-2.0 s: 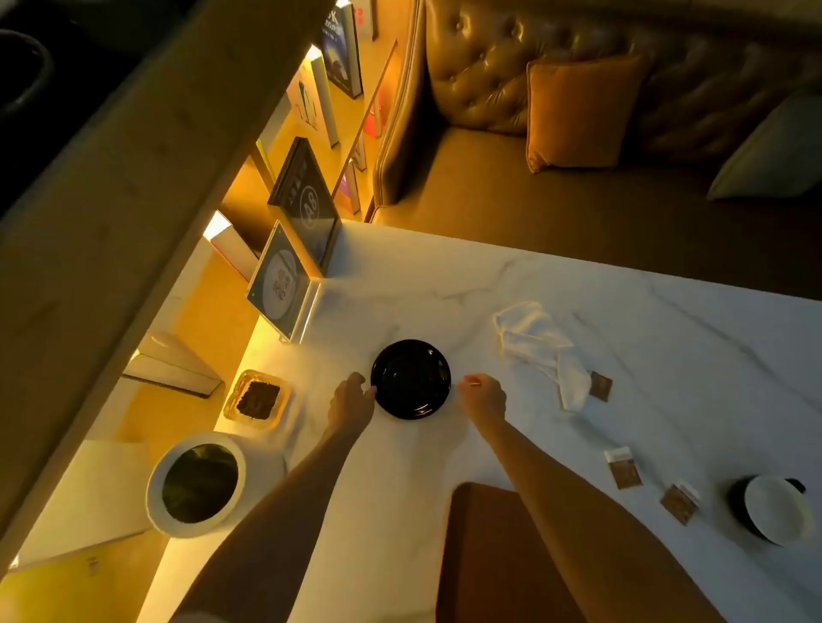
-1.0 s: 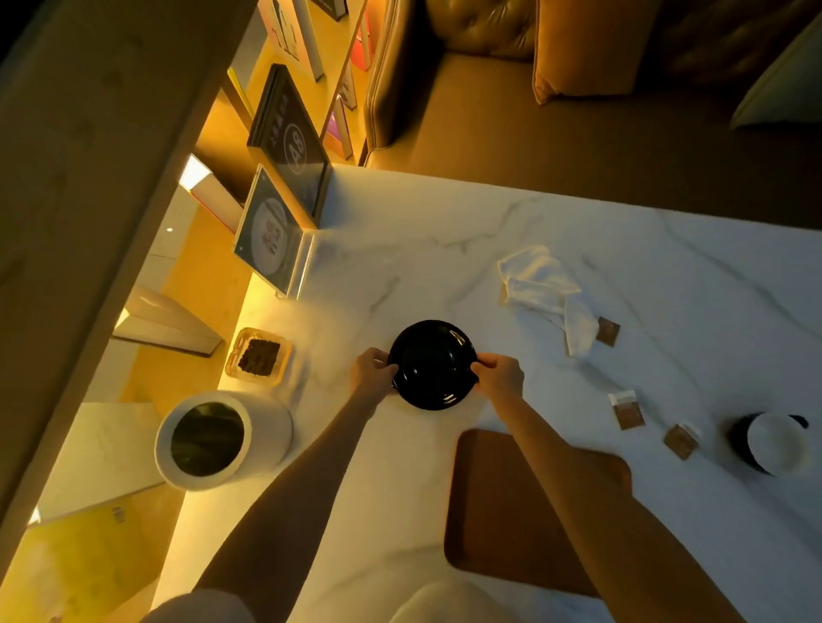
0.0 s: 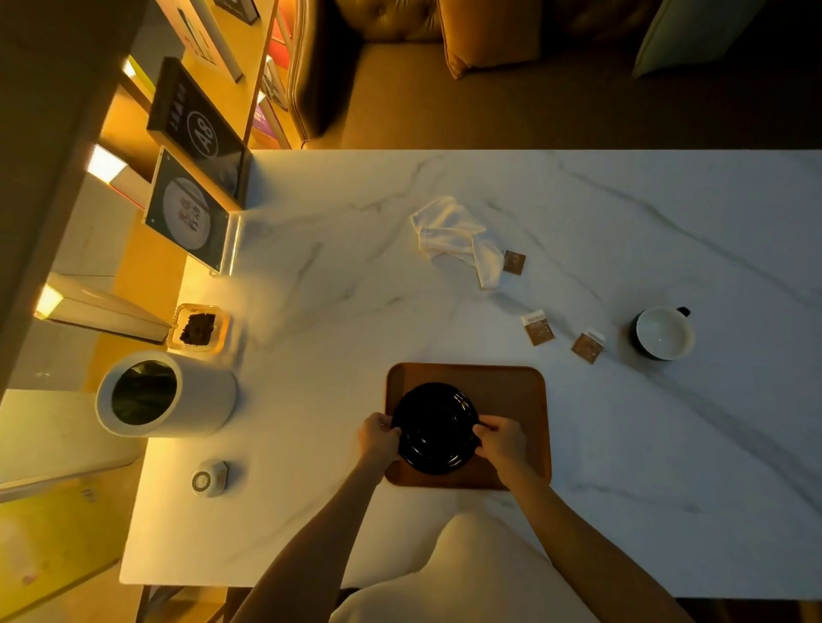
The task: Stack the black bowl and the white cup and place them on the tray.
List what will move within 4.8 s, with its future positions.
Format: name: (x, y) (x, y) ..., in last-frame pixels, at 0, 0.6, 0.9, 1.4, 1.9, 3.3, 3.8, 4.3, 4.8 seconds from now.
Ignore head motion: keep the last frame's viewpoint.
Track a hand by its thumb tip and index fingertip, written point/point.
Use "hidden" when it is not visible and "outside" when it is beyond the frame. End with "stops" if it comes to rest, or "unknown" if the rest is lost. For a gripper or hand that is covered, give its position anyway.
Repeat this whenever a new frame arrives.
black shallow bowl: (435, 428) (430, 427) (431, 426) (431, 426) (433, 393) stops
white cup with black exterior: (661, 333) (661, 333) (661, 333) (661, 333) (661, 333) (656, 335) (574, 338) (440, 414) (429, 431)
left hand: (396, 432)/(395, 425) (389, 431)/(389, 426) (390, 430)/(388, 424) (393, 421)/(383, 422) (407, 393)/(395, 393) (638, 323)/(632, 320) (552, 334)/(547, 327) (422, 421)/(413, 407) (409, 441)/(402, 424)
right hand: (478, 430)/(479, 420) (470, 429)/(472, 420) (471, 428)/(472, 418) (472, 427)/(474, 419) (500, 437)/(528, 399) (673, 342)/(686, 325) (597, 344)/(601, 322) (462, 419)/(462, 398) (446, 432)/(447, 410)

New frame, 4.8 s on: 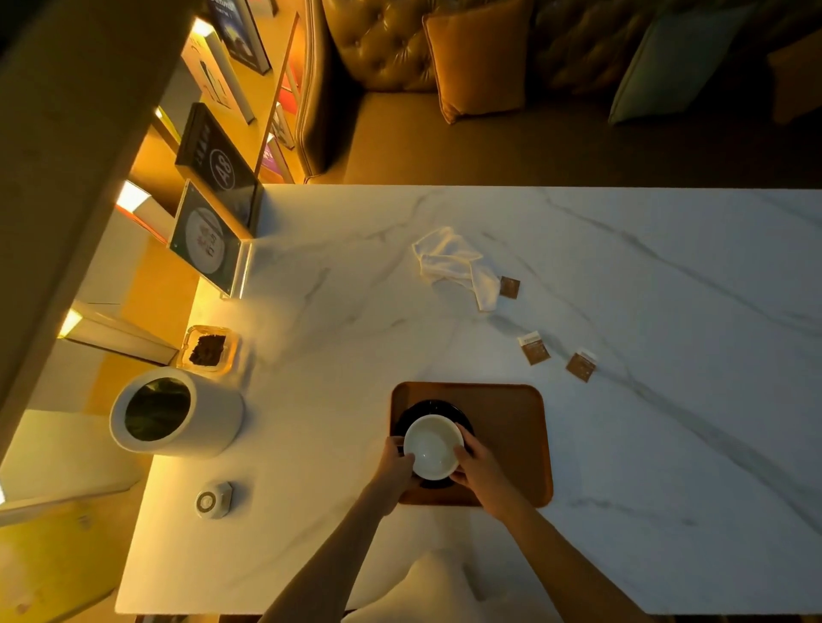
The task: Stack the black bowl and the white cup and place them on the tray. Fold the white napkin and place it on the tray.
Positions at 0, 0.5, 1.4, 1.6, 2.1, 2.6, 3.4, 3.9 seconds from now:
left hand: (415, 456)/(408, 440) (422, 457)/(413, 439) (420, 459)/(414, 432) (420, 458)/(413, 433) (418, 458)/(411, 432) (410, 441)/(405, 432) (463, 352)/(470, 358) (470, 269)/(474, 263)
right hand: (451, 446)/(451, 426) (457, 443)/(457, 424) (456, 442)/(457, 426) (457, 442)/(457, 425) (456, 441)/(457, 425) (471, 438)/(462, 438) (546, 369)/(540, 380) (510, 268)/(514, 279)

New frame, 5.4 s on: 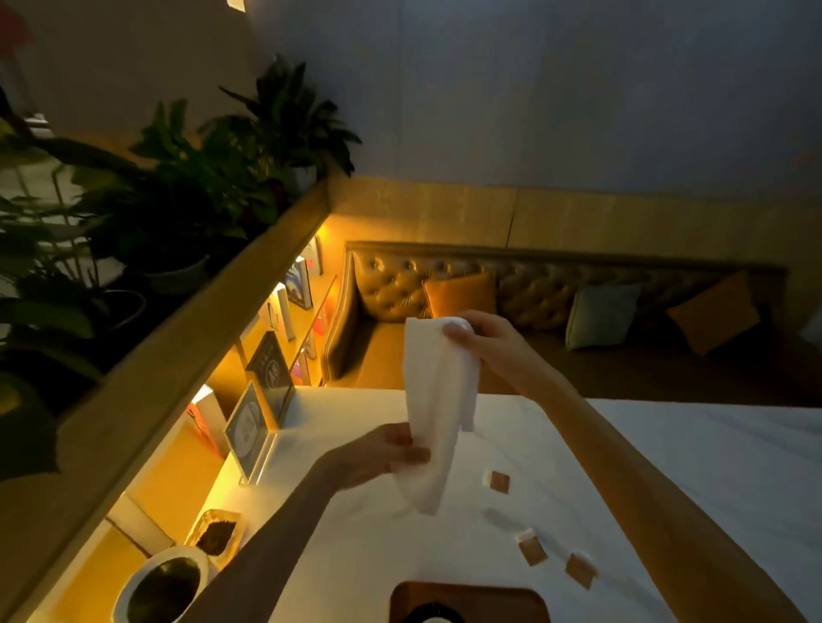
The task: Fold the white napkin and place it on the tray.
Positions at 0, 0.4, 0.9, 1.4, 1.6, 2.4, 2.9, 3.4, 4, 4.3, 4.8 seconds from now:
white napkin: (438, 405) (508, 395) (521, 414) (504, 394) (494, 407) (475, 390) (475, 370) (478, 419) (463, 404) (477, 412) (486, 371)
left hand: (435, 455)/(438, 434) (438, 379)/(430, 374) (474, 358)/(465, 355) (506, 329)/(529, 324) (491, 331)/(508, 322) (457, 310)/(465, 297) (455, 296)/(464, 290) (472, 385)/(469, 371) (450, 384)/(454, 359) (456, 388)/(452, 376) (432, 355)/(466, 336)
right hand: (448, 333)/(439, 336) (566, 339)/(557, 341) (570, 356)/(574, 344) (523, 351)/(521, 337) (491, 359)/(504, 341) (521, 316)/(522, 297) (514, 319)/(499, 318) (522, 351)/(487, 364) (501, 386)/(489, 355) (509, 377)/(493, 357) (533, 351)/(524, 336)

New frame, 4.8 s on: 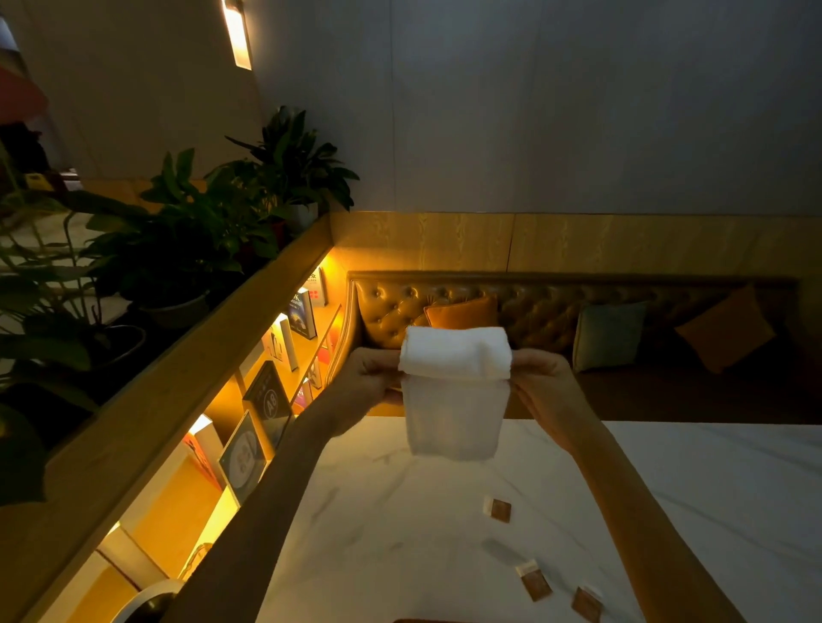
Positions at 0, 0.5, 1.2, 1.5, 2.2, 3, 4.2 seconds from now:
white napkin: (456, 390) (465, 377) (459, 348) (462, 388) (456, 412) (509, 472) outside
left hand: (403, 376)/(432, 356) (415, 351)/(441, 319) (410, 301)/(427, 269) (416, 349)/(439, 359) (434, 416)/(435, 388) (457, 449)/(465, 433) outside/(471, 609)
right hand: (501, 369)/(489, 354) (512, 335)/(503, 327) (518, 307)/(511, 302) (502, 337)/(492, 320) (488, 410)/(475, 386) (549, 467)/(549, 475) outside/(545, 622)

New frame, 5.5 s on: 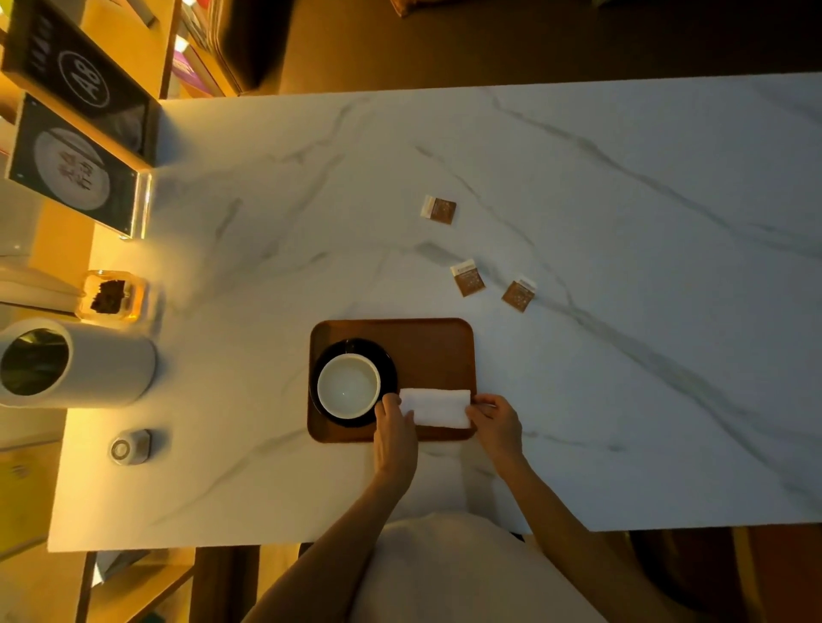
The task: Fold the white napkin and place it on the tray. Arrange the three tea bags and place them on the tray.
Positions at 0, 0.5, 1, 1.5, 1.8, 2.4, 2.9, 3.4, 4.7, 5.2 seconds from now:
brown tea bag: (467, 277) (467, 277) (467, 277) (467, 277) (467, 277) (467, 277) (467, 277) (465, 276) (358, 262) (370, 266)
brown tea bag: (439, 209) (439, 209) (439, 209) (439, 209) (439, 209) (439, 209) (439, 209) (439, 209) (435, 205) (384, 255)
left hand: (410, 410)/(400, 400) (410, 418)/(403, 426) (410, 418)/(404, 422) (415, 445)/(420, 414) (425, 462)/(421, 413) (436, 450)/(426, 417) (433, 354)/(428, 365) (452, 270)/(446, 272) (358, 244)/(371, 249) (361, 234)/(388, 249)
right hand: (470, 407)/(478, 400) (464, 417)/(472, 418) (465, 415)/(471, 418) (457, 439)/(461, 415) (450, 452)/(463, 420) (456, 437)/(463, 441) (510, 368)/(512, 364) (483, 264)/(487, 267) (438, 206)/(448, 198) (388, 248)/(397, 247)

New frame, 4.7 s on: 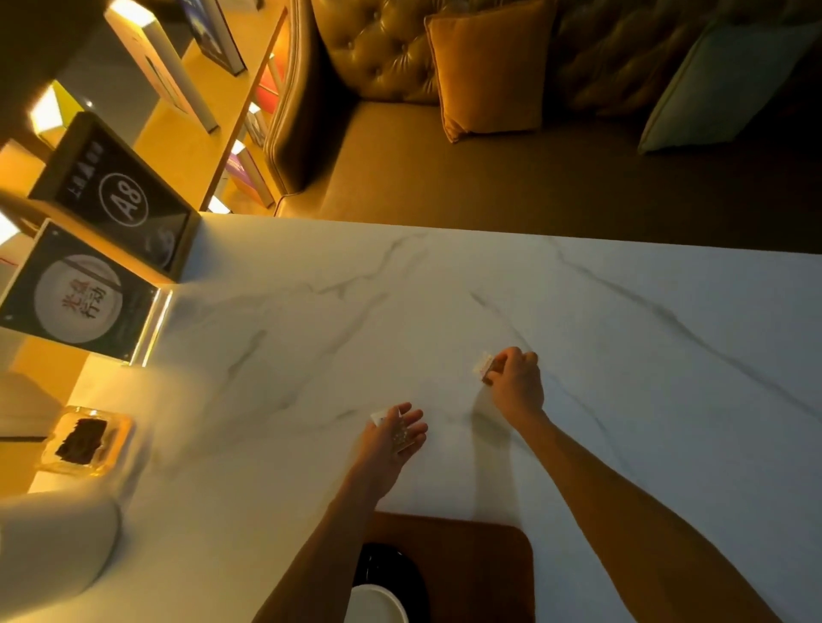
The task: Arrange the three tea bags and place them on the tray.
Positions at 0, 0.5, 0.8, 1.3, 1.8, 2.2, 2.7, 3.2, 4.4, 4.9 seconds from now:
brown tea bag: (392, 429) (408, 441) (417, 436) (452, 481) (470, 491) hidden hidden hidden hidden hidden
brown tea bag: (489, 367) (428, 430) hidden hidden hidden hidden hidden hidden hidden hidden
brown tea bag: (592, 498) (592, 498) (592, 498) (588, 496) (507, 484) (469, 467) (469, 460) (474, 437) (477, 456) (459, 570)
left hand: (395, 408)/(410, 412) (402, 403)/(431, 417) (440, 429)/(455, 432) (471, 466)/(472, 470) (481, 463)/(495, 474) (473, 461)/(490, 470) (469, 449)/(470, 450) (464, 437)/(464, 428) (463, 448)/(472, 433) (439, 563)/(450, 546)
right hand: (494, 370)/(506, 361) (433, 424)/(444, 421) (436, 438)/(439, 431) (593, 497)/(611, 495) (508, 483)/(521, 462) (465, 470)/(473, 458) (476, 466)/(476, 446) (495, 440)/(490, 419) (495, 452)/(491, 420) (486, 570)/(473, 548)

